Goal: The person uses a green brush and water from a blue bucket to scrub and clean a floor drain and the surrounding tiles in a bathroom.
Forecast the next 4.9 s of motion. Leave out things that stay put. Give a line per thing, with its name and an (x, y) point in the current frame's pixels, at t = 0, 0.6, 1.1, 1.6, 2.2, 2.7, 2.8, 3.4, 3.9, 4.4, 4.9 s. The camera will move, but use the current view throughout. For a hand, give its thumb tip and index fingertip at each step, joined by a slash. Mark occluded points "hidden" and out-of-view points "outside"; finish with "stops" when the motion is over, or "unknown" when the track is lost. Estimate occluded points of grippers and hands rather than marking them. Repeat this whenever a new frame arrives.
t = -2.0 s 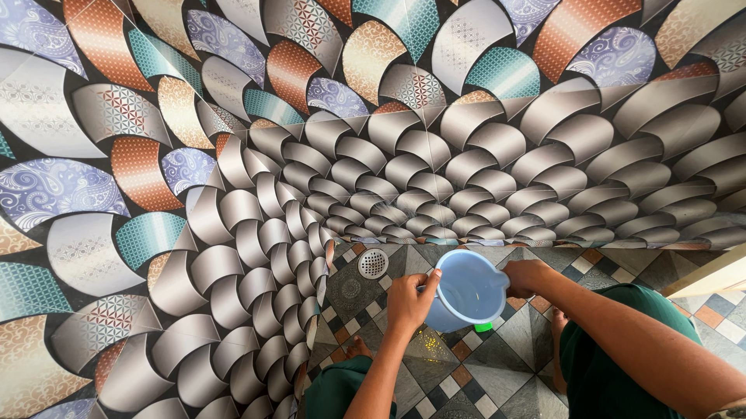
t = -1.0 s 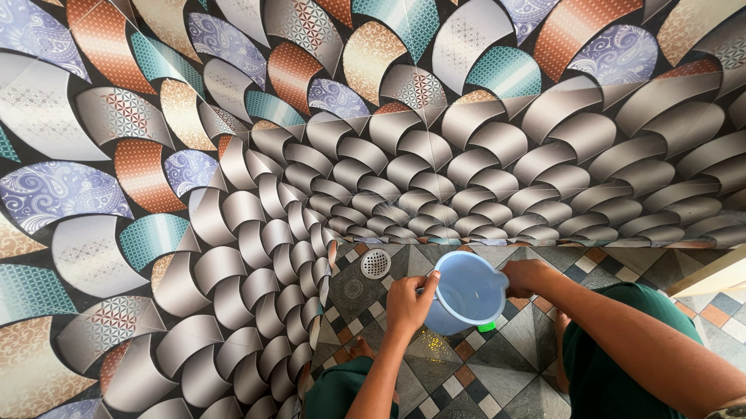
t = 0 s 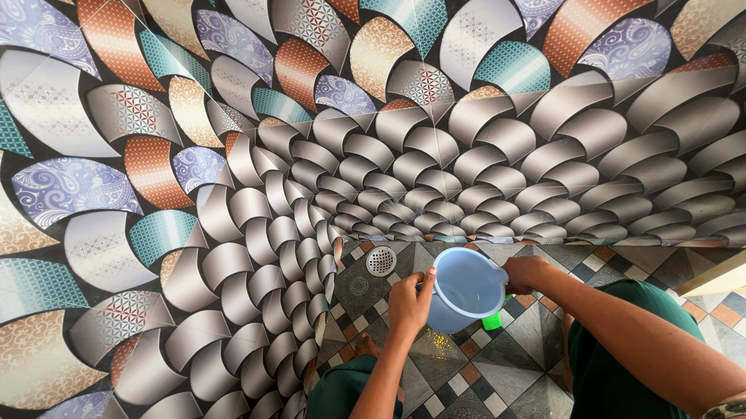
light blue plastic mug: (464, 290) (465, 291) (465, 295) (463, 288) (453, 276) (417, 263) (407, 262) (395, 252) (396, 254) (399, 253) (403, 250)
green scrub brush: (492, 320) (490, 323) (491, 324) (494, 314) (488, 311) (453, 294) (444, 287) (437, 281) (448, 281) (444, 284) (466, 272)
left hand: (434, 269)/(433, 289) (433, 271)/(431, 292) (437, 274)/(437, 297) (442, 272)/(440, 291) (437, 263)/(428, 275) (415, 252)/(397, 266) (410, 250)/(392, 264) (402, 245)/(384, 260) (406, 247)/(387, 259) (409, 247)/(390, 258) (410, 243)/(391, 251)
right hand: (498, 297)/(507, 287) (503, 298)/(506, 288) (499, 298)/(502, 289) (501, 282)/(508, 278) (481, 278)/(482, 266) (451, 266)/(448, 256) (442, 269)/(443, 259) (431, 269)/(432, 258) (436, 266)/(441, 256) (438, 266)/(442, 256) (464, 262)/(468, 250)

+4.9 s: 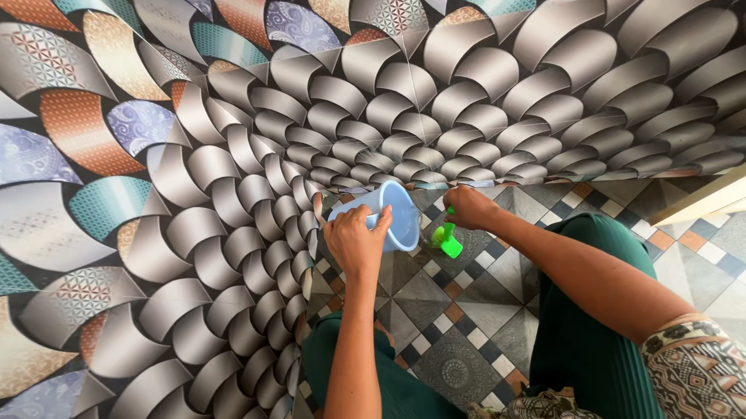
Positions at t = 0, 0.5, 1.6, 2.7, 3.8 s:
light blue plastic mug: (380, 215) (390, 213) (379, 220) (445, 299) (416, 303)
green scrub brush: (449, 230) (450, 230) (472, 234) (473, 191) (480, 213)
left hand: (387, 208)/(368, 218) (400, 206)/(380, 216) (362, 204)/(353, 222) (442, 308)/(428, 300) (424, 293)/(414, 296)
right hand: (447, 221)/(450, 208) (451, 223)/(456, 214) (518, 244)/(513, 234) (500, 204)/(508, 194) (514, 209)/(510, 204)

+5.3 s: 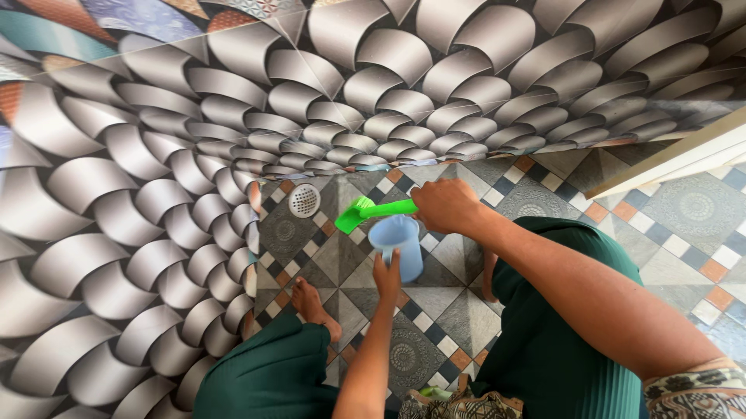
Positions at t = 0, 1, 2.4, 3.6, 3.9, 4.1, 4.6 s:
light blue plastic mug: (396, 246) (330, 289) (213, 234) (209, 240) stops
green scrub brush: (382, 209) (399, 233) (404, 241) (401, 222) (406, 223) stops
left hand: (397, 249)/(392, 252) (323, 260)/(312, 269) (202, 245)/(204, 247) stops
right hand: (416, 219)/(425, 204) (425, 230)/(430, 221) (395, 229)/(402, 211) (405, 206)/(407, 190) (411, 207)/(407, 186) (409, 206)/(406, 185) (411, 207)/(413, 190)

